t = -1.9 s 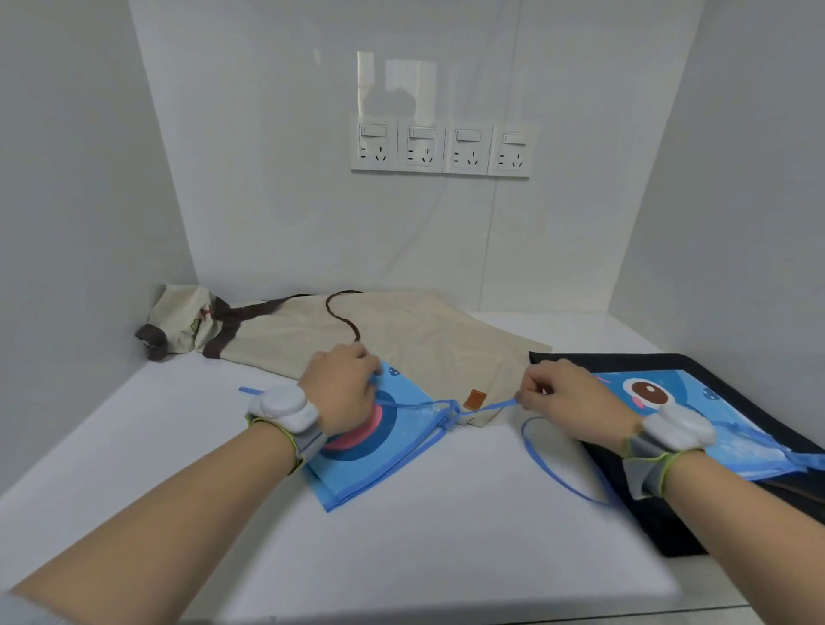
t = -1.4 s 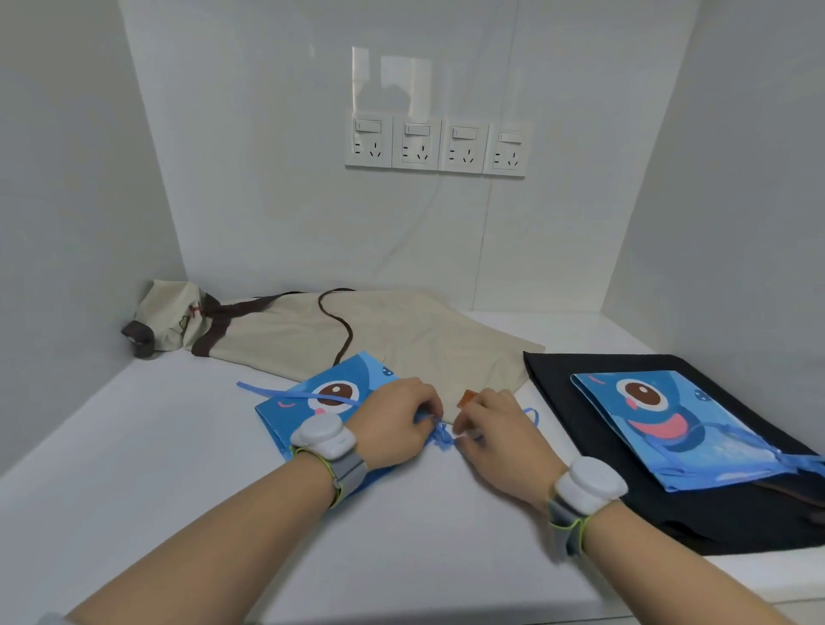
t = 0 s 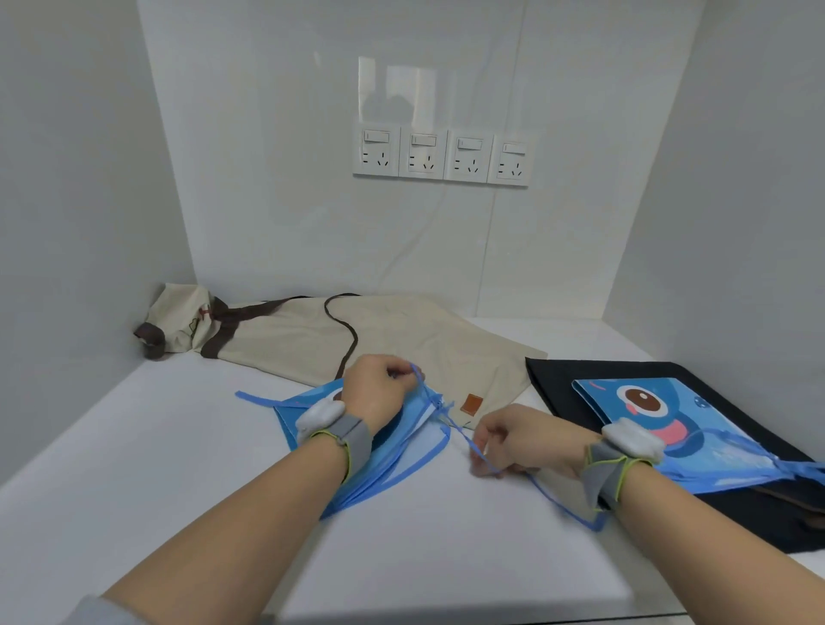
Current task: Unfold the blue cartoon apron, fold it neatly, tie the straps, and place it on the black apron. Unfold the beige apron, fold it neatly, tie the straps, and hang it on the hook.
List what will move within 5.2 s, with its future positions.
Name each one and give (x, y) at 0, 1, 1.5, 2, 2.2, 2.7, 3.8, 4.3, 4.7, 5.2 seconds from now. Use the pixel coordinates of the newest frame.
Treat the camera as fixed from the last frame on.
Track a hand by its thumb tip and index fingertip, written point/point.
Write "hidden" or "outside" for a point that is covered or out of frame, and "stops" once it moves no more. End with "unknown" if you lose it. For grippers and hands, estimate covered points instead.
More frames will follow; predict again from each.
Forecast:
blue cartoon apron: (376, 438) (387, 446) (407, 446) (432, 473) (432, 490) (320, 501) (714, 436) (759, 414) (763, 405) (518, 405)
beige apron with brown straps: (363, 335) (363, 335) (363, 335) (363, 335) (363, 335) (363, 335) (363, 335) (363, 335) (363, 335) (363, 354)
left hand: (415, 373)/(424, 374) (469, 430)/(452, 451) (454, 422)/(449, 432) (403, 428)/(389, 437) (381, 447)/(378, 442) (321, 395)/(317, 396) (529, 397)/(524, 375) (624, 415)/(611, 391) (615, 420)/(601, 392) (354, 395)/(347, 369)
right hand: (482, 470)/(478, 462) (466, 434)/(454, 432) (466, 430)/(468, 435) (509, 449)/(513, 453) (525, 441)/(523, 450) (461, 391)/(469, 418) (626, 377)/(620, 369) (661, 403)/(661, 395) (629, 422)/(629, 396) (425, 407)/(430, 390)

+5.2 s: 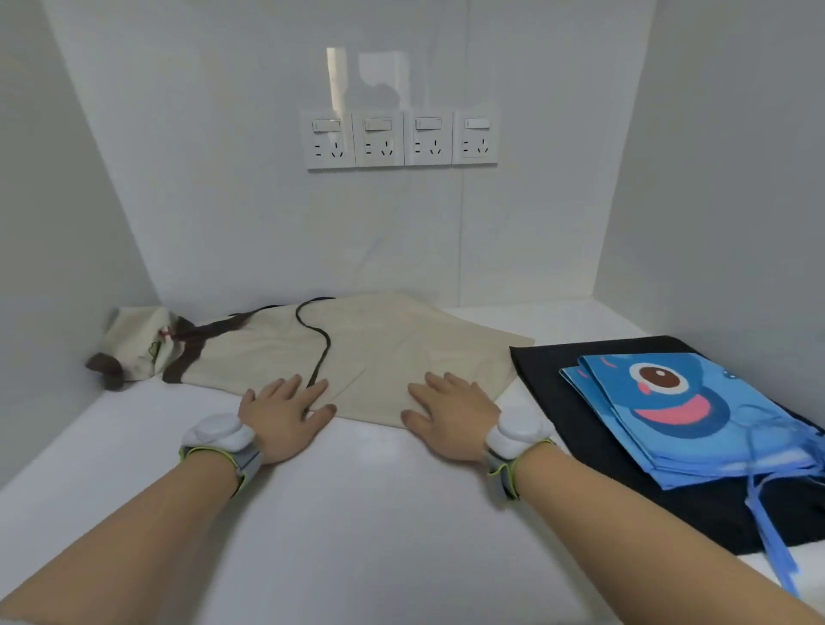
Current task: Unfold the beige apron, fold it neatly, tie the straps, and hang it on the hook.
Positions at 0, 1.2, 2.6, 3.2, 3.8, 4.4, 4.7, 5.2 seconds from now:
beige apron with brown straps: (342, 358) (305, 462) (315, 474) (331, 472) (344, 485) (342, 487) (338, 494) (296, 492)
left hand: (332, 405)/(324, 377) (255, 449)/(252, 419) (248, 411)/(271, 394) (247, 462)/(245, 426) (330, 452)/(333, 417) (342, 452)/(346, 418) (354, 481)/(359, 437) (261, 433)/(261, 401)
right hand: (405, 411)/(413, 391) (343, 415)/(337, 387) (377, 388)/(360, 382) (492, 395)/(493, 395) (408, 446)/(408, 409) (405, 445)/(405, 411) (423, 455)/(423, 424) (290, 385)/(284, 366)

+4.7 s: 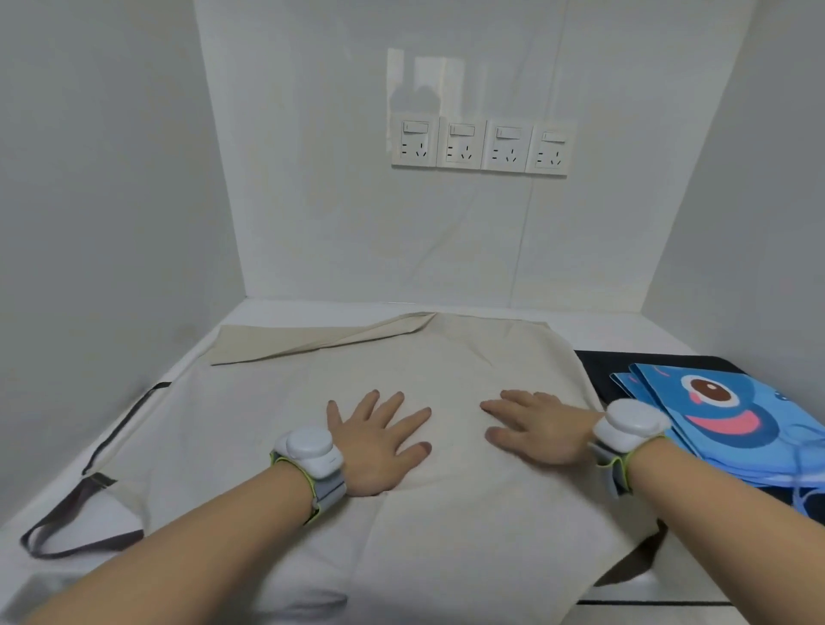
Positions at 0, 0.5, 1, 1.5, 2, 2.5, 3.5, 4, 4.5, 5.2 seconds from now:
beige apron with brown straps: (400, 457) (353, 448) (331, 429) (340, 428) (378, 434) (393, 411) (374, 409) (397, 404) (408, 408) (426, 408)
left hand: (427, 443)/(428, 407) (341, 393)/(338, 366) (342, 393)/(340, 365) (339, 392)/(337, 364) (344, 369)/(342, 364) (386, 343)/(382, 329) (386, 350)/(384, 329) (426, 345)/(422, 322) (456, 365)/(452, 342) (470, 364)/(453, 364)
right hand: (488, 429)/(483, 405) (369, 355)/(361, 338) (333, 294)/(339, 295) (333, 329)/(336, 318) (467, 374)/(463, 352) (470, 339)/(468, 334) (490, 311)/(487, 315) (534, 304)/(545, 302) (555, 295)/(560, 305) (568, 295)/(568, 301)

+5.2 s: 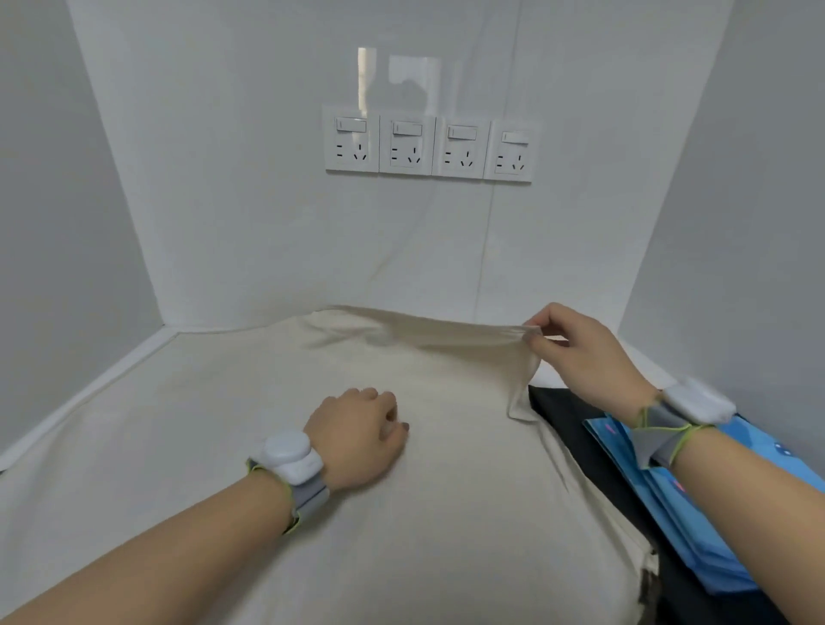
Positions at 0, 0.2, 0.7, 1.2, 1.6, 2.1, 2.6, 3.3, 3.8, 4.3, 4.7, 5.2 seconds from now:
beige apron with brown straps: (348, 483) (310, 522) (294, 550) (312, 528) (325, 513) (335, 516) (340, 521) (318, 535) (329, 482) (301, 495) (316, 514) (297, 539)
left hand: (407, 421)/(391, 417) (400, 531)/(395, 466) (350, 507)/(370, 480) (375, 507)/(377, 499) (408, 437)/(413, 411) (414, 459)/(413, 414) (416, 464)/(407, 421) (137, 457)/(155, 376) (110, 354)/(122, 348) (82, 371)/(73, 376) (65, 485)/(91, 479) (71, 515)/(52, 536)
right hand: (527, 334)/(527, 340) (514, 397)/(509, 400) (557, 541)/(550, 546) (530, 412)/(555, 436) (532, 397)/(534, 404) (572, 404)/(571, 410) (567, 407)/(568, 403) (312, 475)/(321, 431) (313, 429)/(323, 399) (315, 390)/(305, 387) (337, 436)/(312, 425) (340, 472)/(319, 493)

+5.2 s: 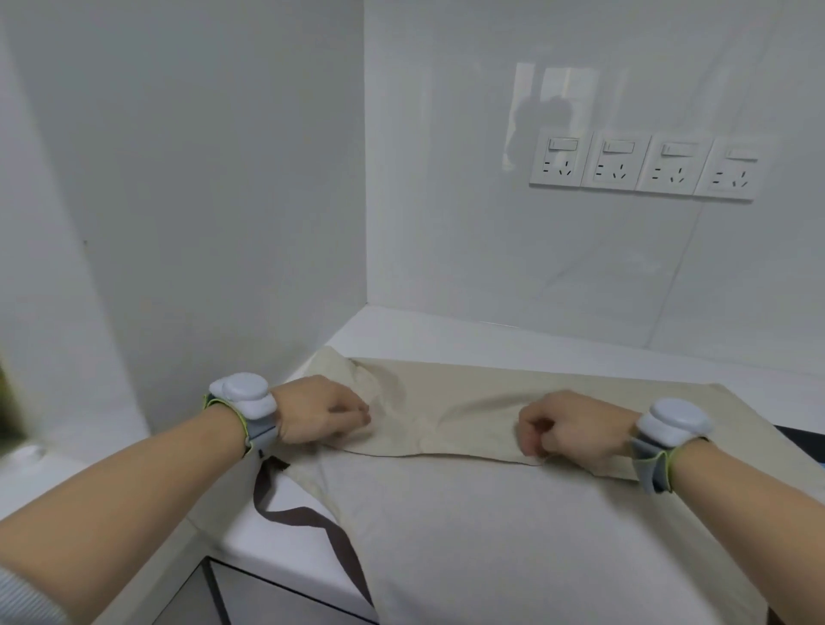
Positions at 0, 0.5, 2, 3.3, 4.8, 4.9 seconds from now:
beige apron with brown straps: (516, 483) (505, 460) (519, 448) (506, 468) (552, 496) (552, 503)
left hand: (368, 419)/(345, 432) (334, 343)/(332, 338) (374, 337)/(366, 315) (496, 384)/(486, 367) outside/(538, 568) outside/(545, 597)
right hand: (548, 441)/(530, 453) (493, 362)/(495, 370) (554, 363)/(557, 371) (646, 418)/(653, 397) (621, 601)/(587, 546) outside/(591, 595)

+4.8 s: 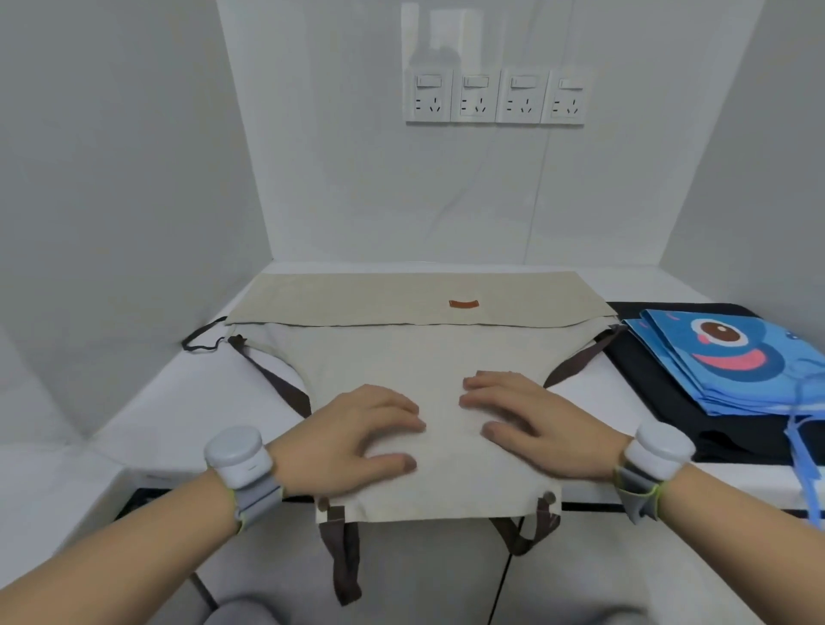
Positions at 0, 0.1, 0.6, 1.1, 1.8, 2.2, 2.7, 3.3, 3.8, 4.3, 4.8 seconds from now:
beige apron with brown straps: (432, 367) (430, 370) (420, 353) (424, 346) (427, 346) (423, 324) (420, 323) (417, 360) (397, 366) (415, 368) (414, 367)
left hand: (413, 459)/(426, 421) (410, 513)/(432, 437) (391, 447)/(391, 433) (326, 408)/(356, 414) (344, 339)/(340, 358) (358, 278)/(357, 262) (363, 277)/(361, 267) (355, 305)/(348, 295) (459, 300)/(465, 287) (646, 398)/(626, 382) (572, 325)/(570, 338)
right hand: (485, 426)/(463, 399) (484, 459)/(464, 428) (473, 419)/(483, 422) (543, 420)/(501, 414) (508, 361)/(516, 369) (491, 281)/(489, 273) (467, 274)/(472, 275) (467, 300)/(474, 299) (539, 312)/(530, 307) (682, 352)/(659, 354) (642, 326)/(630, 336)

